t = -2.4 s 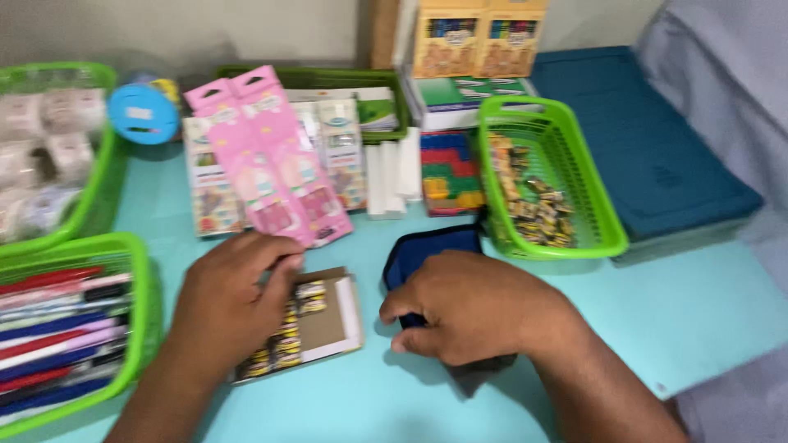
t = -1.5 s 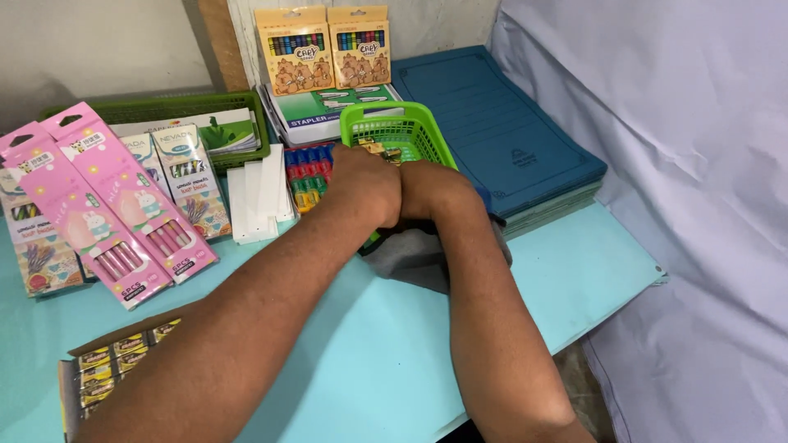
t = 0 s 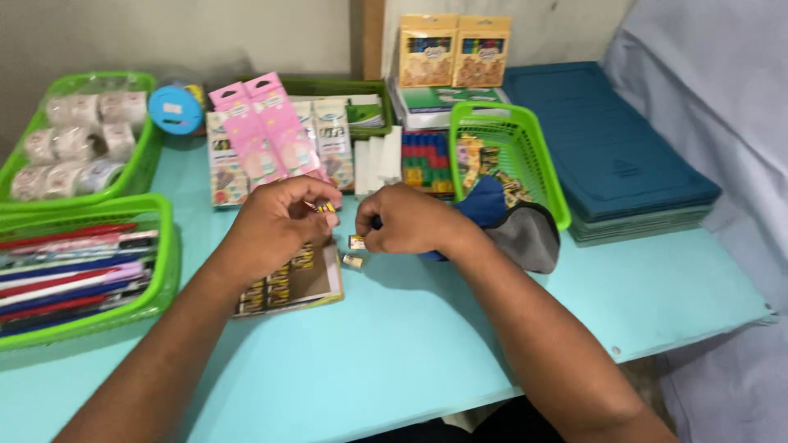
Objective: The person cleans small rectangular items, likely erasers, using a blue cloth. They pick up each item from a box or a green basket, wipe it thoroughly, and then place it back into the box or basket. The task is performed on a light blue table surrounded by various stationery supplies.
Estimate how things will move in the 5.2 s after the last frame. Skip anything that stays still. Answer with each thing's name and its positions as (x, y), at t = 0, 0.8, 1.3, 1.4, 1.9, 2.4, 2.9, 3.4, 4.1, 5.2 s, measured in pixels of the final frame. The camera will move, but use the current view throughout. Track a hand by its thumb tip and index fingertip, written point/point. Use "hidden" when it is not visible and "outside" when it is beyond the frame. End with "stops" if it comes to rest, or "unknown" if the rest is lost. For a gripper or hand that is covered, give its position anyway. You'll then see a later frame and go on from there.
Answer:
blue and grey cloth: (505, 228) (384, 256) (379, 273) (386, 252) (382, 271) (402, 292) (415, 252) (474, 258) (414, 276) (397, 292)
small yellow and black eraser: (326, 208) (322, 222) (292, 212) (280, 187) (307, 222) (306, 248) (306, 266) stops
small yellow and black eraser: (357, 242) (357, 242) (357, 242) (357, 242) (357, 242) (357, 242) (357, 242) (357, 242) (330, 220) (315, 204)
left hand: (334, 222)/(339, 204) (334, 240)/(333, 222) (311, 222)/(300, 207) (300, 205)/(281, 201) (329, 245)/(305, 204) (297, 234)/(290, 215) (312, 249)/(305, 242) (319, 249)/(312, 239) (335, 236)/(332, 194) (319, 220)/(317, 184)
right hand: (373, 245)/(369, 238) (358, 211)/(357, 175) (339, 229)/(322, 196) (348, 201)/(341, 157) (336, 219)/(324, 206) (322, 258)/(317, 239) (315, 284)/(316, 264) (430, 206)/(443, 197) (345, 240)/(341, 216) (336, 232)/(314, 196)

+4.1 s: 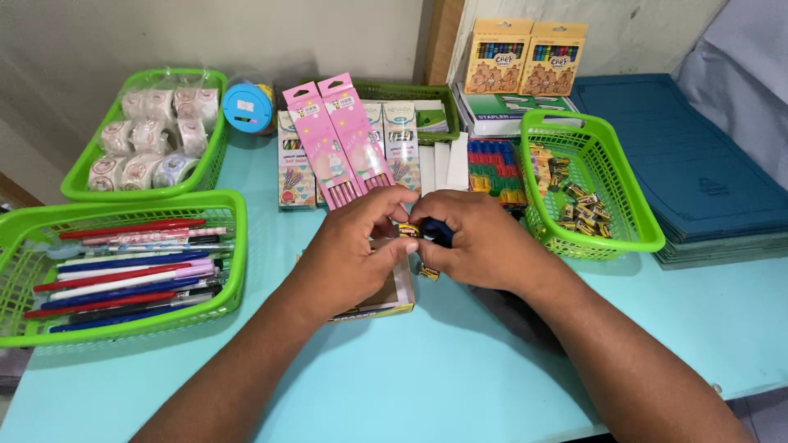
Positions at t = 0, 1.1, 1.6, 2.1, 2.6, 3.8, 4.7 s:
blue and grey cloth: (499, 295) (487, 313) (469, 272) (479, 292) (469, 299) (479, 312) (496, 303)
small yellow and black eraser: (408, 229) (396, 211) (411, 202) (394, 196) (414, 226) (402, 246) (388, 279)
left hand: (415, 246)/(414, 201) (400, 228)/(398, 189) (400, 218)/(400, 187) (396, 217)/(379, 198) (415, 247)/(419, 205) (354, 169)/(353, 176) (373, 278)/(371, 243)
right hand: (422, 250)/(419, 225) (417, 242)/(402, 203) (441, 203)/(421, 188) (434, 203)/(435, 204) (418, 244)/(423, 227) (413, 260)/(410, 237) (405, 289)/(399, 279)

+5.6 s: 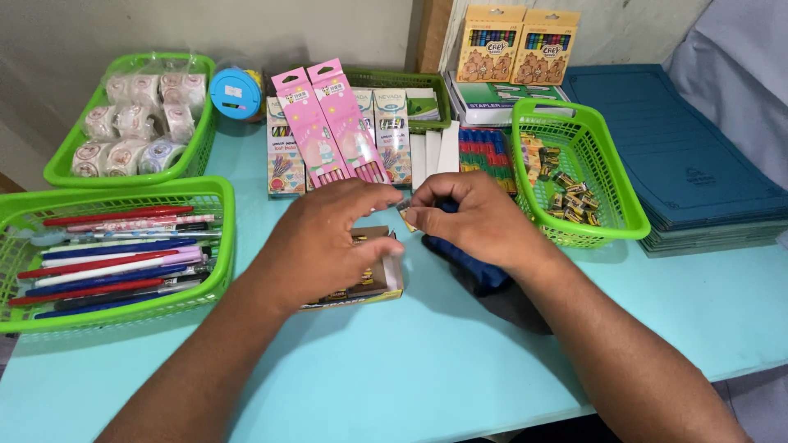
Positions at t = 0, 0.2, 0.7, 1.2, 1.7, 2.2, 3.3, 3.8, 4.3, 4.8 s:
blue and grey cloth: (486, 273) (465, 275) (443, 274) (437, 271) (439, 256) (444, 278) (451, 281) (451, 301) (455, 309) (458, 310)
small yellow and black eraser: (408, 218) (399, 220) (390, 213) (380, 205) (401, 214) (403, 218) (393, 227) (373, 259) (366, 276) (363, 291)
left hand: (399, 253)/(396, 198) (403, 242)/(394, 200) (395, 226)/(383, 185) (397, 229)/(388, 184) (412, 245)/(408, 190) (388, 224)/(396, 186) (379, 237)/(380, 224) (356, 263)/(370, 246) (354, 274)/(351, 227) (358, 284)/(349, 239)
right hand: (410, 221)/(415, 219) (413, 225)/(404, 217) (422, 219)/(406, 202) (432, 221)/(404, 201) (419, 212)/(406, 181) (407, 243)/(418, 229) (413, 237)/(411, 218) (391, 272)/(388, 255) (384, 291)/(380, 279) (401, 288)/(388, 286)

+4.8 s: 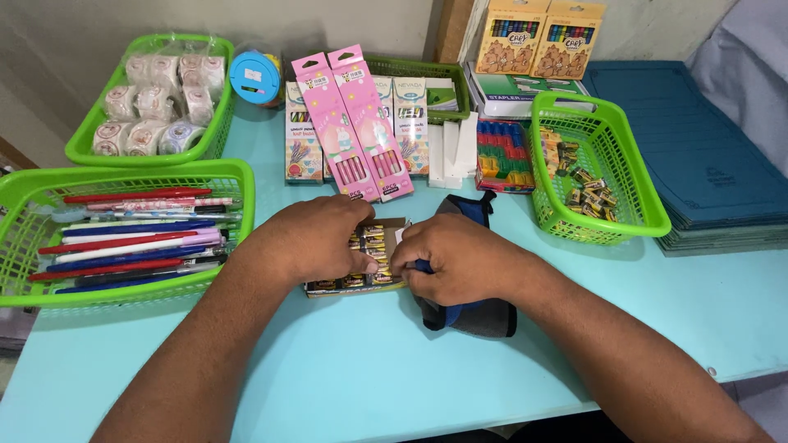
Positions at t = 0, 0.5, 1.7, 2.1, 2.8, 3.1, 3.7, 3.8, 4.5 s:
blue and grey cloth: (470, 305) (471, 306) (481, 301) (476, 306) (564, 245) (639, 256) (611, 267) stops
handful of yellow and black erasers: (592, 197) (592, 197) (592, 197) (592, 197) (592, 197) (592, 197) (592, 197) (596, 214) (589, 215)
left hand: (369, 274)/(362, 230) (360, 271)/(366, 228) (359, 252)/(366, 219) (353, 259)/(363, 223) (340, 198)/(373, 182) (435, 220)/(461, 220) (576, 191)/(607, 168) (590, 203)/(617, 184) (611, 235)/(601, 191)
right hand: (413, 281)/(400, 278) (421, 287)/(398, 284) (442, 274)/(408, 263) (429, 290)/(386, 277) (615, 187)/(592, 183) (708, 146)/(724, 162) (635, 182)/(629, 153) (630, 179)/(619, 158) (621, 179)/(626, 155)

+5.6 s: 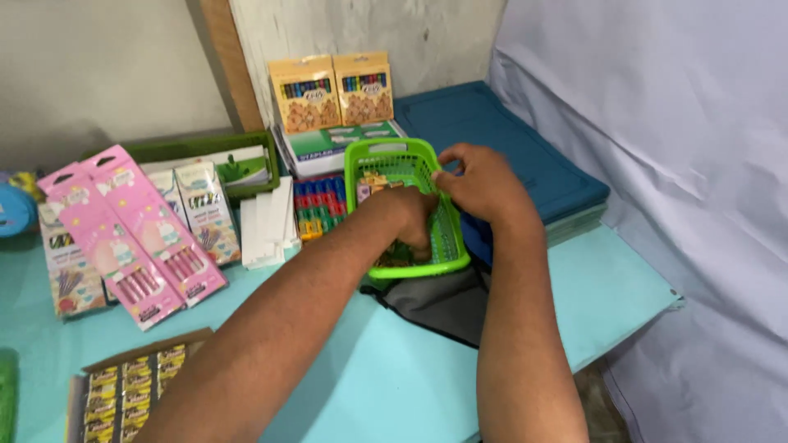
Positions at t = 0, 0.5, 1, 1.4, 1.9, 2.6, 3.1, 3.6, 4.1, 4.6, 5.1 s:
blue and grey cloth: (449, 290) (446, 295) (434, 283) (433, 286) (417, 300) (314, 325) (343, 311) (291, 349) (283, 357) (298, 380) (320, 354)
handful of yellow and black erasers: (400, 250) (396, 235) (295, 273) (275, 317) (251, 334) (215, 340) stops
small yellow and black eraser: hidden hidden hidden hidden hidden (183, 318) (197, 348) (191, 359) (179, 332) (181, 333) (177, 325)
left hand: (417, 261)/(430, 212) (411, 249)/(424, 193) (288, 321)/(319, 244) (257, 344)/(291, 265) (230, 353)/(234, 315) (192, 346)/(180, 305) (207, 379)/(198, 343) (200, 394)/(186, 343) (193, 361)/(172, 313) (186, 356)/(182, 315) (170, 349)/(189, 304)
right hand: (434, 182)/(440, 164) (440, 169)/(447, 157) (394, 166)/(395, 151) (293, 290)/(289, 269) (283, 349)/(276, 324) (270, 287)/(262, 238) (242, 310)/(267, 305) (245, 300)/(229, 306) (231, 330)/(227, 319) (216, 341)/(194, 322) (213, 318)/(206, 283)

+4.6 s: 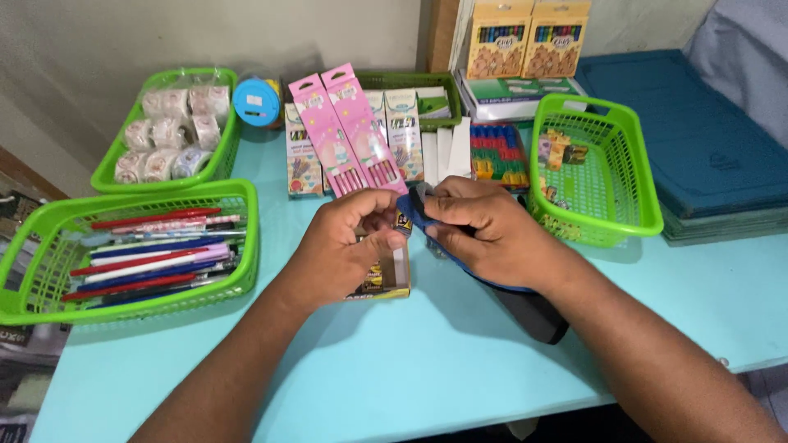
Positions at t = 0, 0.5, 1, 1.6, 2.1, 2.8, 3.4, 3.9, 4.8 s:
blue and grey cloth: (499, 283) (526, 265) (511, 280) (524, 264) (525, 267) (528, 282) (504, 255) (473, 260) (471, 282)
small yellow and black eraser: (401, 223) (395, 217) (393, 226) (396, 237) (394, 239) hidden hidden hidden hidden
small yellow and black eraser: hidden hidden hidden hidden hidden (440, 247) (418, 218) (421, 221) (427, 228)
left hand: (403, 242)/(403, 209) (389, 234)/(405, 203) (383, 238)/(385, 225) (384, 236)/(387, 235) (391, 247)/(388, 237) (390, 243)/(396, 212) (413, 233)/(413, 207) (408, 231)/(406, 223) (408, 235)/(427, 209)
right hand: (431, 235)/(419, 214) (430, 216)/(435, 184) (417, 236)/(429, 215) (416, 240)/(415, 232) (425, 249)/(406, 236) (449, 256)/(443, 244) (476, 201)/(445, 162) (418, 242)/(401, 200) (432, 240)/(417, 223)

